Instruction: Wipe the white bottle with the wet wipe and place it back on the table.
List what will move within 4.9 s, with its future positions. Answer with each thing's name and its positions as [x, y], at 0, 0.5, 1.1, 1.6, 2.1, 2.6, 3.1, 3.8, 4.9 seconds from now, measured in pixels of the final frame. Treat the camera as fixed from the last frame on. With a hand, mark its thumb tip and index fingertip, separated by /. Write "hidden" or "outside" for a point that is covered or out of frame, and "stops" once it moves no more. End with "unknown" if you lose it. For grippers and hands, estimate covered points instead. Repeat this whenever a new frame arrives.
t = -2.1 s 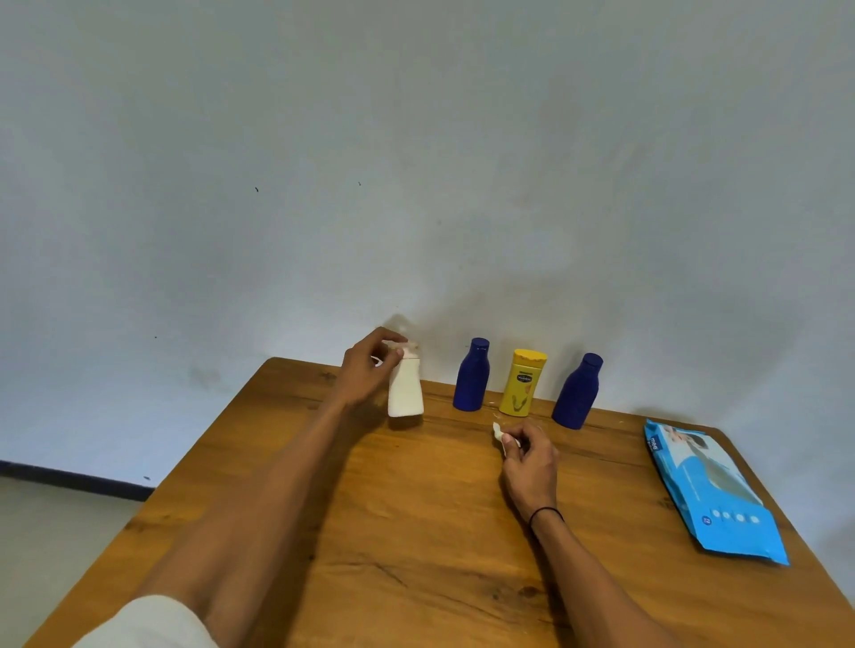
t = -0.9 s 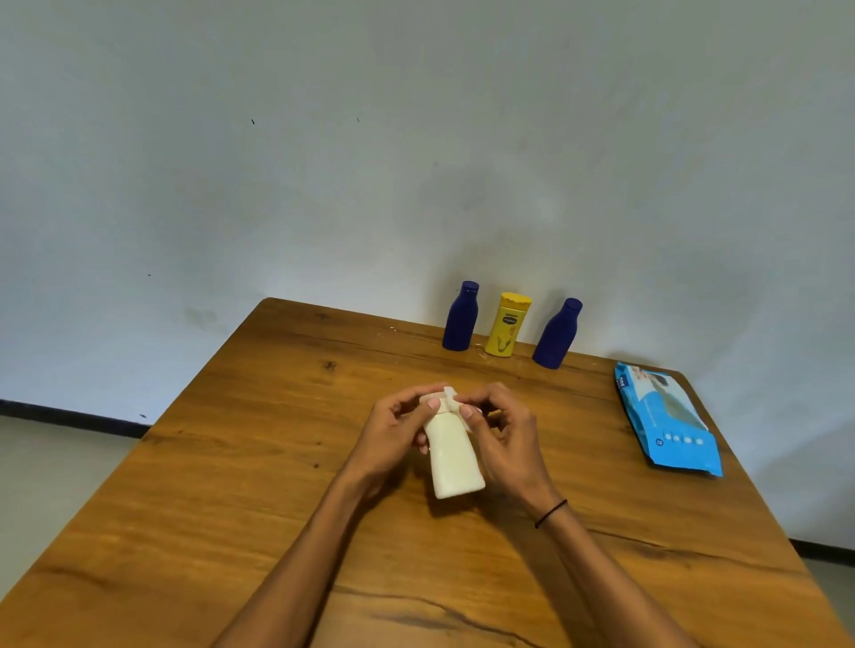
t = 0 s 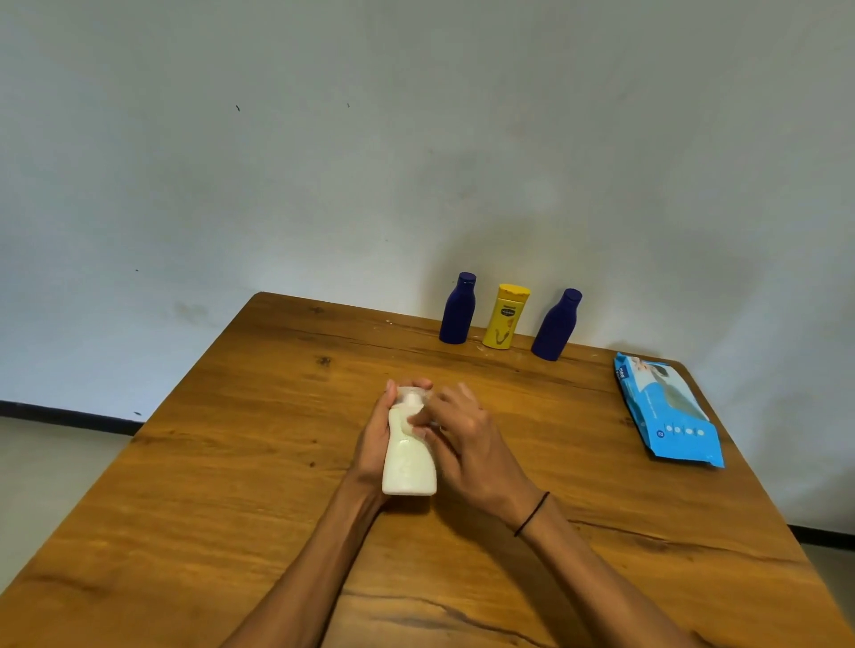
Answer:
white bottle: [409, 445] [416, 452] [416, 450] [413, 450] [421, 456] [424, 455] [418, 444] [422, 417] [411, 421]
white wet wipe: [412, 422] [423, 422] [425, 483] [402, 466] [428, 425] [440, 459] [442, 431] [464, 446] [445, 440]
left hand: [395, 384]/[432, 391] [403, 389]/[437, 400] [401, 388]/[437, 398] [406, 391]/[440, 400] [406, 393]/[442, 402] [405, 392]/[442, 401] [389, 385]/[417, 386] [382, 381]/[396, 371] [386, 388]/[413, 374]
right hand: [420, 427]/[416, 419] [426, 438]/[426, 420] [426, 487]/[425, 479] [406, 467]/[406, 462] [432, 427]/[431, 416] [443, 471]/[439, 462] [446, 435]/[445, 435] [442, 443]/[458, 425] [455, 448]/[447, 429]

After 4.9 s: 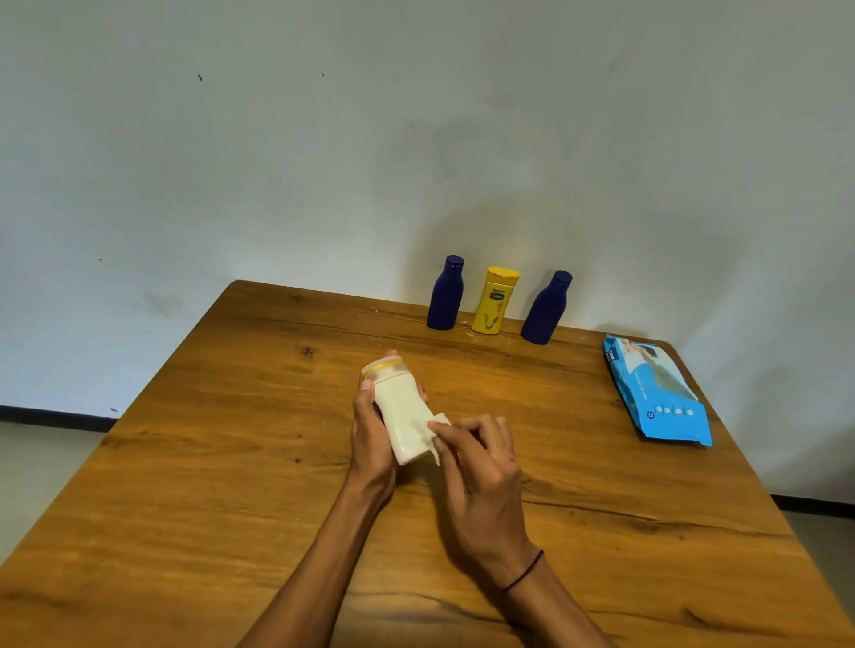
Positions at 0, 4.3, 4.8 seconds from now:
white bottle: [401, 412] [405, 430] [411, 433]
white wet wipe: [437, 432] [401, 456] [406, 473]
left hand: [373, 379]/[402, 363] [381, 378]/[413, 400] [394, 379]/[412, 384]
right hand: [446, 439]/[439, 420] [402, 466]/[401, 443] [416, 469]/[407, 459]

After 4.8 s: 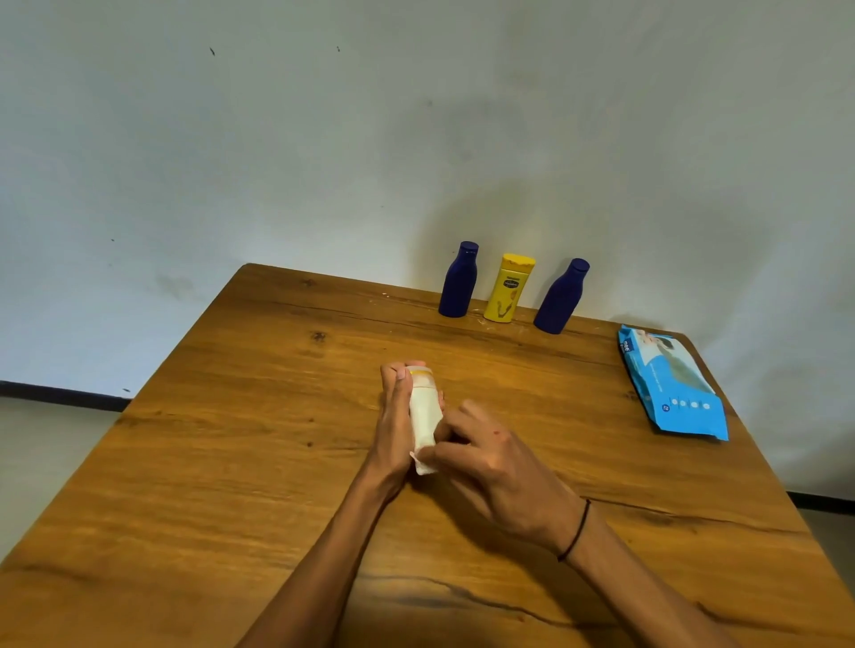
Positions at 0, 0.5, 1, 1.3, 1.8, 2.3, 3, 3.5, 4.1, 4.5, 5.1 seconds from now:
white bottle: [425, 421] [441, 432] [441, 428] [434, 424] [433, 423] [421, 411] [408, 418] [419, 427] [400, 429] [414, 438] [436, 437]
white wet wipe: [421, 461] [433, 405] [434, 409] [427, 412] [430, 420] [438, 444] [421, 444] [416, 399] [408, 461] [417, 413] [440, 399]
left hand: [409, 366]/[426, 371] [425, 374]/[438, 376] [419, 373]/[439, 370] [410, 367]/[429, 367] [409, 363]/[425, 357] [392, 360]/[412, 355] [378, 361]/[403, 363] [409, 359]/[440, 376] [408, 373]/[427, 385] [435, 395]/[428, 378] [438, 385]/[434, 374]
right hand: [431, 457]/[422, 447] [443, 399]/[441, 396] [446, 412]/[442, 406] [435, 412]/[432, 409] [437, 420]/[437, 416] [446, 448]/[441, 445] [428, 437]/[422, 437] [426, 392]/[422, 389] [412, 461]/[413, 464] [423, 415]/[423, 411] [441, 398]/[443, 400]

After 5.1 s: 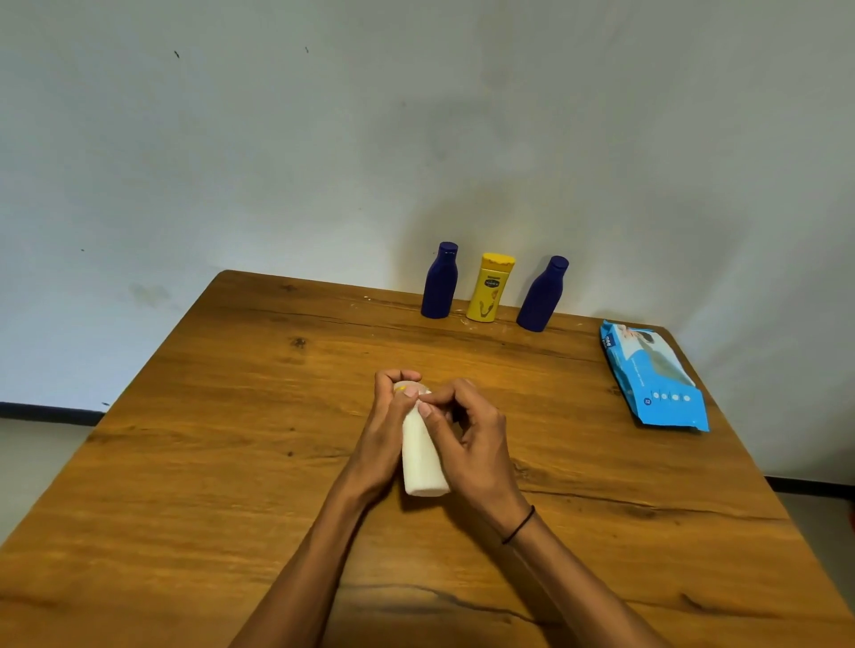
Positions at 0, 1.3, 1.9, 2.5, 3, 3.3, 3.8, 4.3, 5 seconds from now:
white bottle: [419, 441] [407, 425] [420, 432] stops
white wet wipe: [422, 402] [420, 448] [440, 418] [460, 406] [456, 400] [435, 415] [425, 427] [433, 413] [427, 409]
left hand: [420, 387]/[417, 377] [369, 370]/[382, 375] [398, 370]/[391, 378] [386, 370]/[384, 376] [391, 372]/[389, 376] [393, 367]/[388, 377] [386, 369]/[382, 377] [394, 368]/[408, 369] [400, 373]/[409, 370]
right hand: [423, 401]/[425, 403] [426, 455]/[427, 459] [423, 414]/[427, 413] [469, 400]/[459, 393] [472, 396]/[471, 382] [445, 415]/[440, 403] [432, 426]/[432, 403] [425, 429]/[450, 381] [428, 426]/[429, 404]

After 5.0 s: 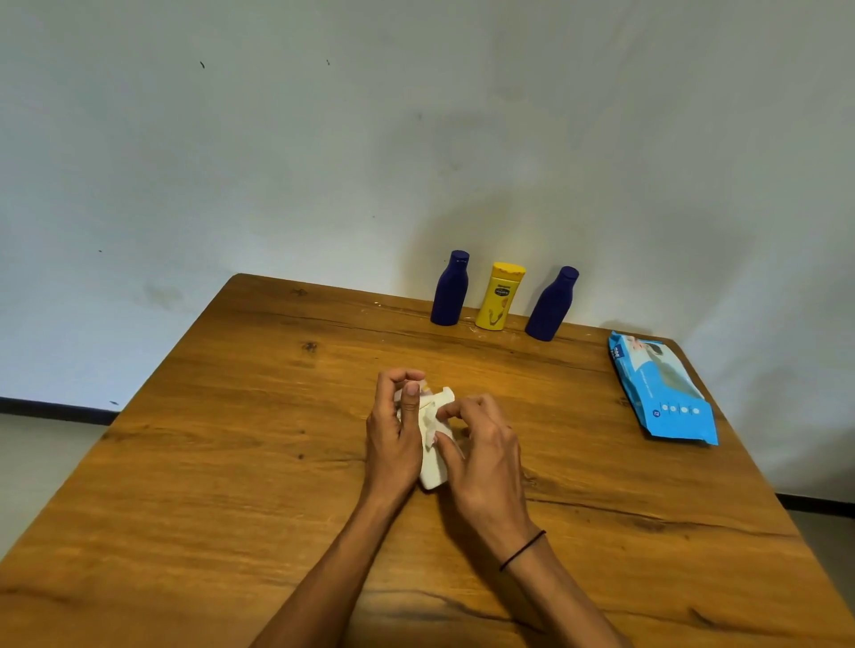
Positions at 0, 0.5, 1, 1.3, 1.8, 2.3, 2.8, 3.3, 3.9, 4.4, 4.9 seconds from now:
white wet wipe: [436, 414] [440, 413] [432, 419] [444, 404] [433, 409] [421, 410] [426, 431] [437, 397] [434, 413] [441, 453] [432, 410]
left hand: [410, 378]/[418, 375] [419, 381]/[427, 378] [407, 381]/[412, 383] [426, 385]/[430, 385] [411, 377]/[412, 382] [389, 378]/[397, 379] [383, 377]/[386, 377] [416, 381]/[415, 380] [407, 381]/[417, 383] [387, 373]/[404, 371] [402, 381]/[423, 385]
right hand: [436, 432]/[438, 409] [429, 430]/[449, 388] [425, 416]/[431, 445] [444, 390]/[425, 419] [429, 409]/[431, 402] [423, 442]/[423, 396] [419, 425]/[416, 424] [442, 400]/[432, 408] [437, 413]/[432, 428] [437, 451]/[434, 458] [431, 408]/[424, 416]

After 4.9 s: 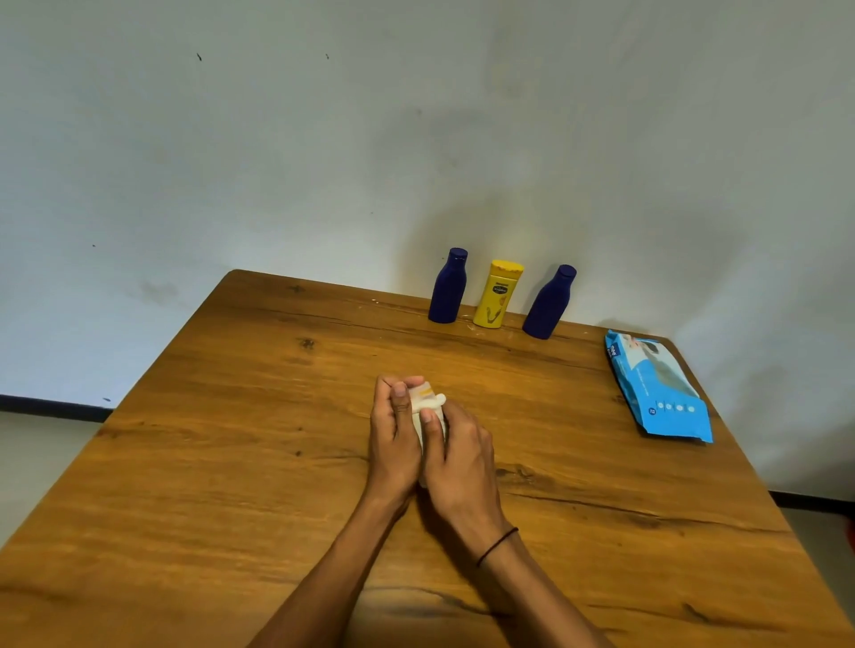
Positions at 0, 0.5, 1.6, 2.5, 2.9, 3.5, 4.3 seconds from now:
white wet wipe: [430, 408] [443, 432] [460, 417] [425, 403] [462, 425] [467, 425] [472, 415]
left hand: [400, 379]/[421, 383] [393, 372]/[409, 373] [412, 385]/[413, 377] [409, 386]/[405, 369] [402, 382]/[393, 366] [407, 384]/[395, 367] [399, 376]/[378, 359]
right hand: [429, 406]/[422, 414] [435, 431]/[439, 428] [464, 406]/[449, 398] [419, 396]/[432, 421] [446, 428]/[435, 419] [452, 424]/[437, 401] [456, 415]/[450, 403]

